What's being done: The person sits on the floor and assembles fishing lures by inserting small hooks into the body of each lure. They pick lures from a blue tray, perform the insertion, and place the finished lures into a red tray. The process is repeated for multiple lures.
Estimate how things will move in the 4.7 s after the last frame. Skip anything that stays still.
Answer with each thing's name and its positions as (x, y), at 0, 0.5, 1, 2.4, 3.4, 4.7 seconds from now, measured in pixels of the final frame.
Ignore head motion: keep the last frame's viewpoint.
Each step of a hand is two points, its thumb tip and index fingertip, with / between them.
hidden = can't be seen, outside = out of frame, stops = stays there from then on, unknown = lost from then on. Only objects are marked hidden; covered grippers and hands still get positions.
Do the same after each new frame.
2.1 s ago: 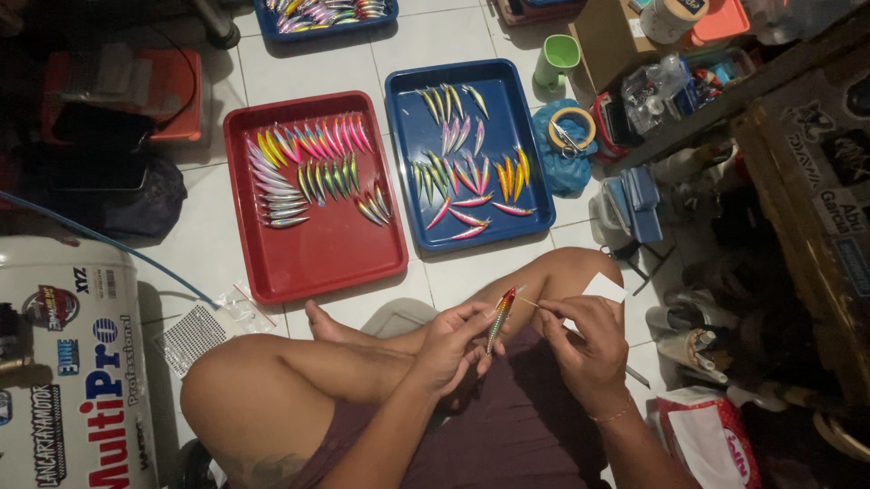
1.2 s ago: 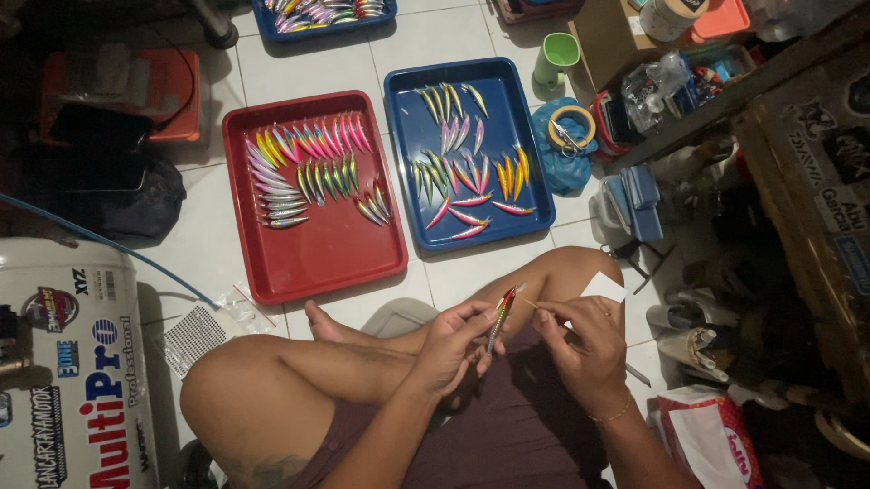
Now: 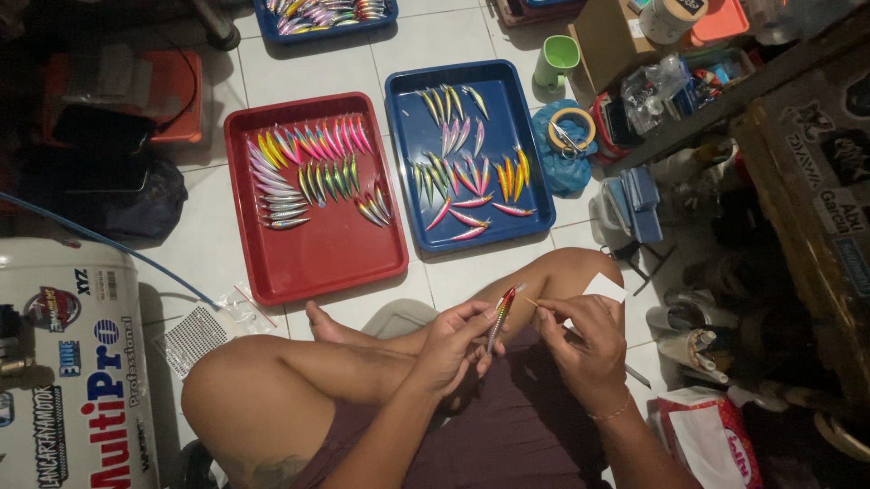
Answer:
red-headed striped fishing lure: (500, 316) (500, 318) (499, 314) (367, 221) stops
yellow-headed black-backed fishing lure: (428, 106) (428, 106) (428, 106) (428, 106) (433, 123) (515, 325)
thin wooden toothpick: (529, 302) (527, 303) hidden hidden hidden (594, 315)
left hand: (495, 314)/(498, 314) (495, 313)/(498, 313) (493, 311)/(500, 313) (370, 218)/(363, 225) (404, 187)/(391, 185) (515, 331)/(514, 325)
right hand: (542, 311)/(540, 307) (536, 314)/(538, 312) (576, 297)/(575, 300) (449, 135)/(454, 129) (439, 144)/(444, 139) (606, 326)/(605, 318)

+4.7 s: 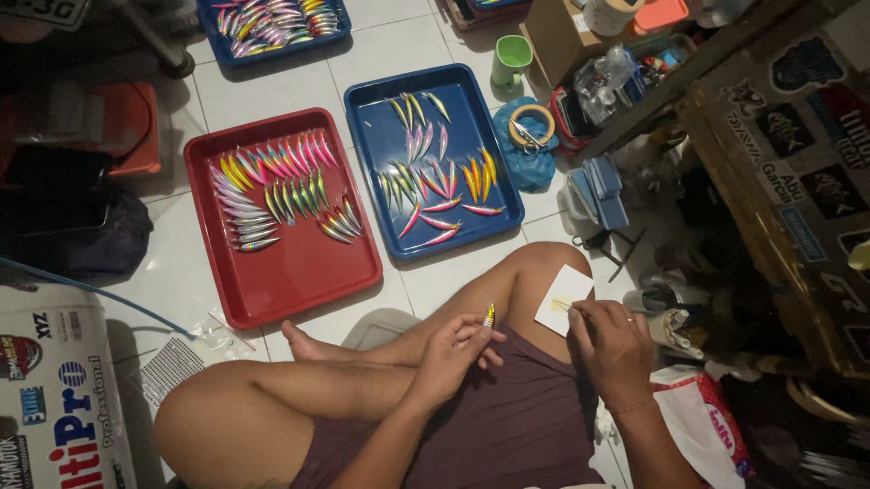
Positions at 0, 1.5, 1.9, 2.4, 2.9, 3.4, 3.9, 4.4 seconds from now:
yellow-headed black-backed fishing lure: (488, 323) (468, 314) (468, 314) (470, 313) (471, 312) (470, 308) (462, 296) (467, 299)
thin wooden toothpick: (564, 306) (487, 310) (488, 306) (489, 307) (489, 310) (532, 309) (572, 308) (575, 306)
left hand: (489, 329)/(488, 323) (468, 321)/(463, 320) (469, 321)/(465, 321) (469, 321)/(464, 321) (470, 321)/(465, 318) (468, 317)/(466, 317) (461, 308)/(461, 303) (465, 312)/(466, 302)
right hand: (576, 315)/(575, 308) (502, 317)/(497, 309) (502, 314)/(498, 308) (500, 316)/(497, 309) (501, 318)/(497, 311) (534, 303)/(531, 294) (586, 317)/(586, 306) (589, 315)/(588, 307)

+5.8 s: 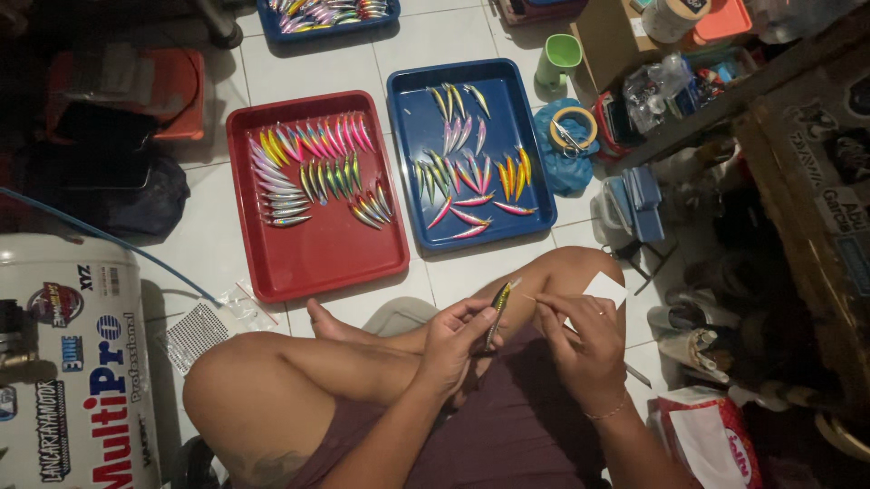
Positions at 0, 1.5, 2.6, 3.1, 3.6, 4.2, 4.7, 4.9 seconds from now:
yellow-headed black-backed fishing lure: (498, 307) (499, 307) (495, 310) (459, 279) (345, 226) (346, 219) stops
yellow-headed black-backed fishing lure: (439, 102) (439, 102) (439, 102) (439, 102) (439, 102) (439, 102) (441, 85) (441, 77)
left hand: (493, 312)/(495, 305) (495, 315)/(495, 305) (491, 309)/(498, 304) (458, 284)/(456, 278) (351, 224)/(343, 228) (350, 222)/(343, 225) (339, 218)/(341, 221) (327, 188)/(346, 203)
right hand: (543, 309)/(537, 301) (534, 311)/(531, 308) (544, 290)/(544, 279) (529, 243)/(526, 234) (472, 157)/(474, 151) (442, 118)/(451, 115) (450, 97)/(456, 100) (449, 89)/(462, 116)

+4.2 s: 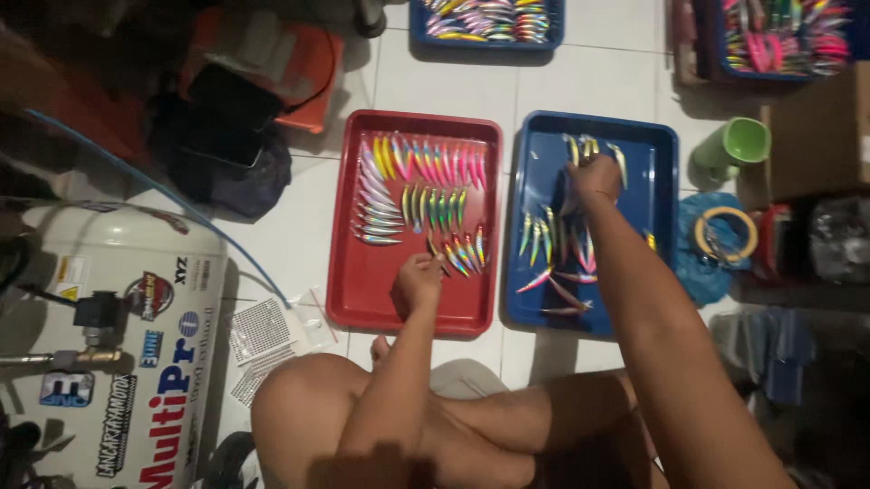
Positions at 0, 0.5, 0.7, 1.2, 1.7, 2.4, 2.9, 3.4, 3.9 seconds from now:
yellow-headed black-backed fishing lure: (572, 149) (583, 134) (602, 145) (572, 401) (592, 435) (594, 438) (594, 435) (595, 438) (599, 445)
left hand: (439, 260)/(431, 258) (431, 255)/(431, 257) (437, 239)/(450, 258) (573, 409)/(584, 394) (583, 436)/(595, 427) (585, 442)/(579, 426) (583, 442)/(576, 426) (587, 445)/(579, 428) (591, 451)/(585, 433)
right hand: (568, 165)/(579, 165) (587, 147)/(592, 152) (603, 157)/(604, 188) (624, 440)/(623, 396) outside outside outside outside outside

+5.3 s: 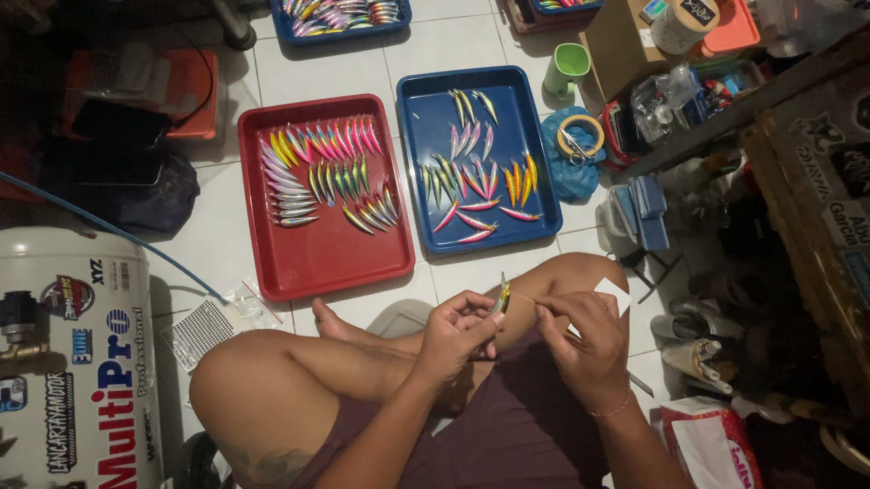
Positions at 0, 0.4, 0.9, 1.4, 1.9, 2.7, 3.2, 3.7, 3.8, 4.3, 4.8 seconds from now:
yellow-headed black-backed fishing lure: (500, 303) (500, 300) (500, 300) (500, 300) (503, 300) (503, 284) (506, 285) (510, 305) (504, 304) stops
thin wooden toothpick: (526, 299) (534, 308) (534, 307) (526, 302) (528, 296) (604, 320) (609, 317) (589, 306) (561, 302) (526, 292) (527, 292)
left hand: (502, 318)/(492, 310) (501, 319)/(492, 310) (502, 318)/(492, 310) (501, 318)/(493, 310) (503, 317)/(494, 311) (490, 303)/(486, 294) (494, 304)/(489, 295) stops
right hand: (540, 308)/(539, 307) (538, 309)/(536, 308) (538, 311)/(534, 311) (538, 311)/(537, 308) (541, 308)/(538, 304) (619, 334)/(616, 326) (622, 332)/(623, 325) (604, 315)/(599, 311) (577, 314)/(578, 307) (543, 303)/(539, 299) (540, 303)/(540, 303)

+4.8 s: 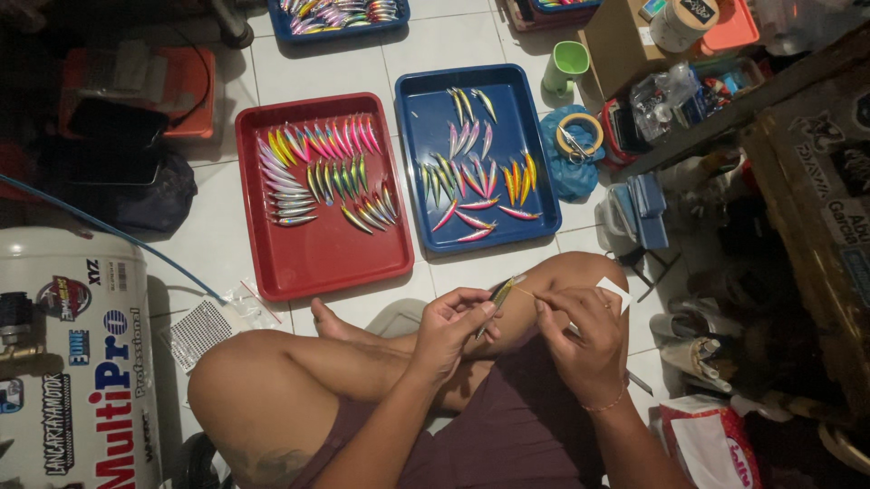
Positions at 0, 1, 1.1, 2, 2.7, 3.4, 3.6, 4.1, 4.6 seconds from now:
yellow-headed black-backed fishing lure: (496, 300) (496, 300) (496, 300) (341, 212) (340, 217) (347, 216) stops
yellow-headed black-backed fishing lure: (457, 106) (457, 106) (457, 106) (457, 106) (457, 106) (455, 96) (450, 91) (462, 284) (492, 301)
thin wooden toothpick: (526, 291) (534, 299) (537, 298) hidden hidden hidden hidden hidden (605, 318)
left hand: (490, 307)/(491, 299) (492, 307)/(491, 297) (491, 307)/(491, 298) (338, 200)/(333, 200) (349, 227)/(340, 231) (339, 229)/(337, 231) (337, 196)/(352, 204) (450, 283)/(471, 281) (487, 309)/(500, 304)
right hand: (539, 301)/(539, 301) (536, 306)/(536, 304) (540, 305)/(538, 300) (563, 213)/(559, 200) (469, 134)/(480, 126) (461, 109)/(473, 110) (466, 108)/(472, 124) (509, 306)/(510, 292) (618, 337)/(619, 330)

